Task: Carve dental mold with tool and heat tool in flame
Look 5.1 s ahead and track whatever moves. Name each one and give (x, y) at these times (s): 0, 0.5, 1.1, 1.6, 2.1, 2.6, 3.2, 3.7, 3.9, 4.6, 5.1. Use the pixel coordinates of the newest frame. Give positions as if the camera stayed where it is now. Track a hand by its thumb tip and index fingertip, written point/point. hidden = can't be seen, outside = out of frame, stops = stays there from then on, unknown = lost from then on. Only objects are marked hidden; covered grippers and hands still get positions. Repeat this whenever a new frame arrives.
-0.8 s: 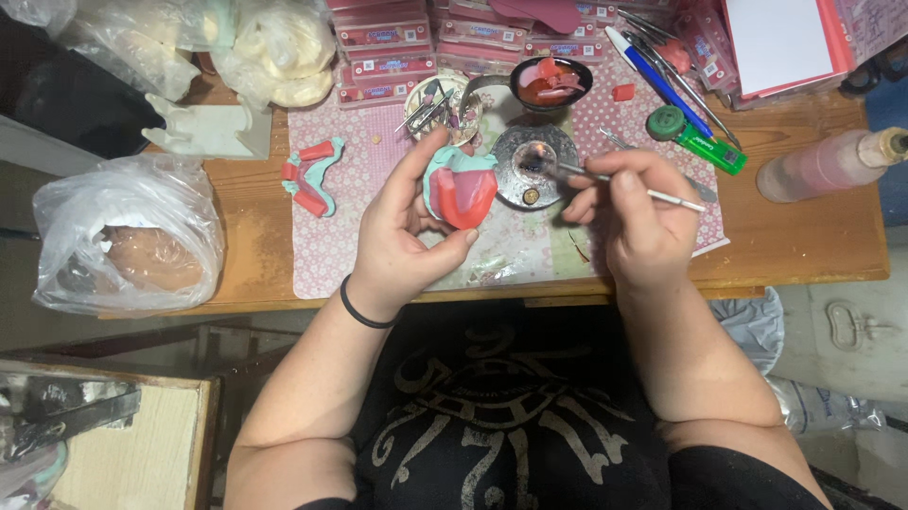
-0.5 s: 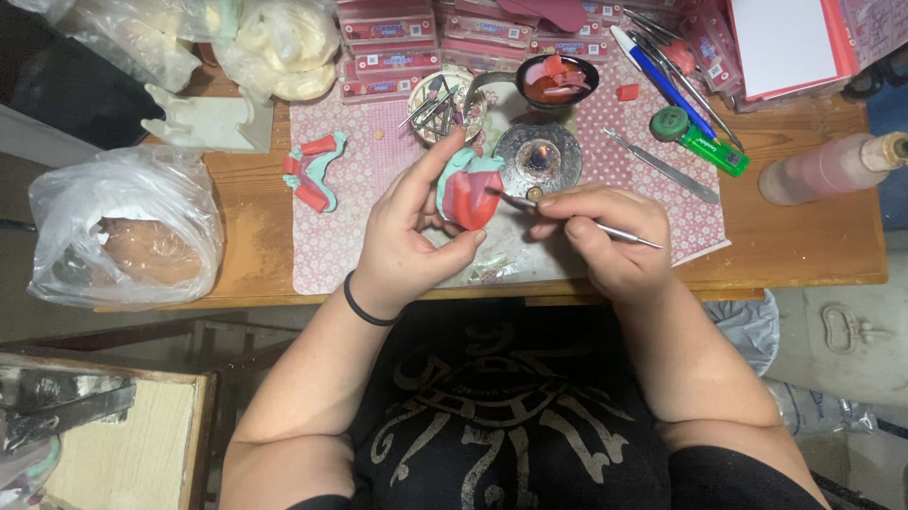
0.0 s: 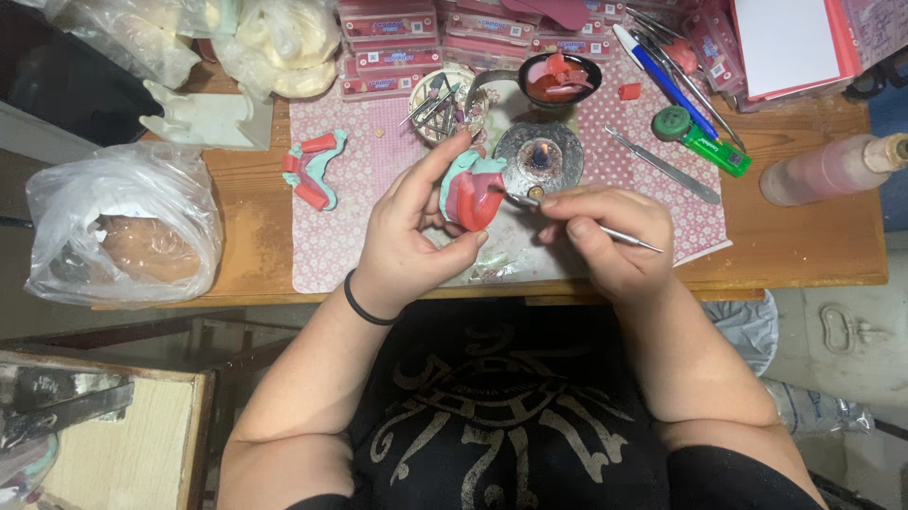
teal dental mold with red wax rim and pink palate: (472, 191) (473, 191) (472, 193) (472, 191) (471, 190) (472, 192) (460, 184) (460, 178) (461, 178) (473, 184) (468, 183)
metal wax carving tool: (575, 218) (582, 214) (574, 224) (570, 239) (573, 234) (574, 223) (631, 175) (657, 123) (652, 123) (576, 213) (556, 242)
left hand: (474, 233)/(453, 142) (473, 236)/(452, 140) (473, 237)/(450, 139) (474, 235)/(450, 139) (473, 234)/(447, 138) (477, 238)/(450, 137) (480, 232)/(436, 135) (475, 221)/(429, 134) (481, 222)/(434, 136) (484, 217)/(456, 146) (484, 217)/(447, 144)
right hand: (568, 226)/(544, 221) (571, 220)/(550, 217) (573, 225)/(550, 218) (566, 239)/(545, 231) (564, 236)/(545, 225) (570, 228)/(552, 213) (630, 159)/(602, 157) (673, 113)/(651, 109) (662, 109)/(638, 106) (566, 224)/(550, 211) (547, 252)/(534, 234)

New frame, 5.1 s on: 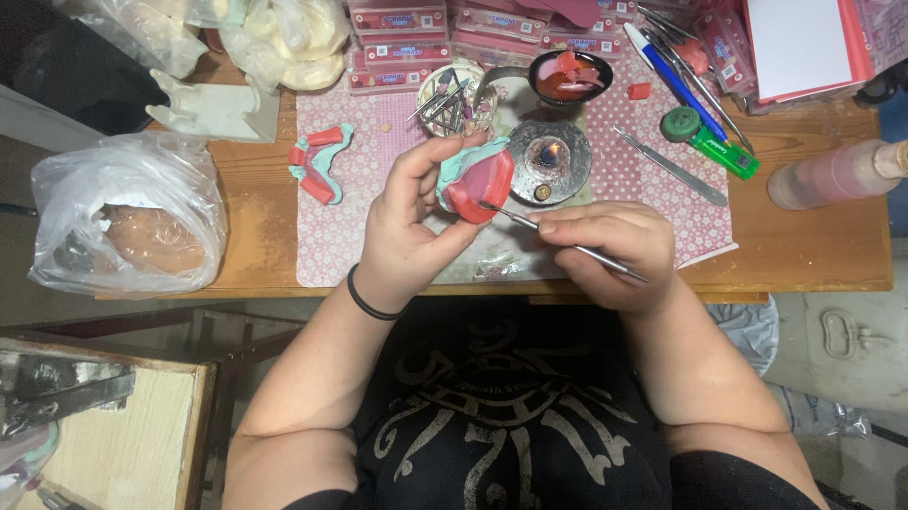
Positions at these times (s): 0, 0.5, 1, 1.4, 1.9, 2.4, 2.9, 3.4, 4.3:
metal wax carving tool: (563, 242) (582, 227) (583, 229) (578, 228) (642, 173) (642, 172) (665, 138) (665, 130) (551, 245)
right hand: (554, 252)/(541, 233) (566, 236)/(553, 223) (568, 237)/(556, 227) (563, 235)/(554, 226) (637, 156)/(612, 157) (642, 157)/(616, 156) (676, 128)/(652, 119) (681, 122)/(653, 117) (554, 268)/(538, 237)

